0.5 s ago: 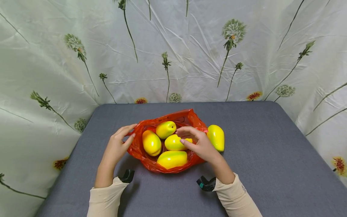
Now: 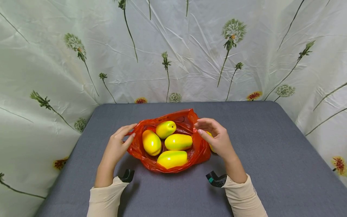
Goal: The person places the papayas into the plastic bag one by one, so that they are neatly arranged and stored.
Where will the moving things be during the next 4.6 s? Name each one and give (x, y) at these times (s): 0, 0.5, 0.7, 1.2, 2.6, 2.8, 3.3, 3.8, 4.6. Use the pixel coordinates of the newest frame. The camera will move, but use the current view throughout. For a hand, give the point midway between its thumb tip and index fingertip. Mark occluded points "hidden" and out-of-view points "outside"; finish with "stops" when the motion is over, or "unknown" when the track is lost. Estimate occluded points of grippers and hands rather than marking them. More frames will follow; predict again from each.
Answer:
yellow-green papaya: (211, 139) (211, 139) (211, 139) (211, 139) (223, 121) (219, 120) (191, 117) (172, 119) (180, 124)
right hand: (197, 127) (215, 121) (220, 123) (221, 129) (231, 116) (227, 115) (197, 112) (175, 114) (178, 122)

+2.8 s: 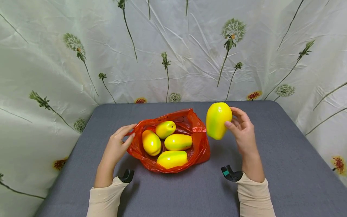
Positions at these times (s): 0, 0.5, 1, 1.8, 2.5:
yellow-green papaya: (219, 121) (190, 117) (172, 119) (180, 124) (186, 127)
right hand: (227, 115) (196, 112) (175, 114) (178, 122) (181, 125)

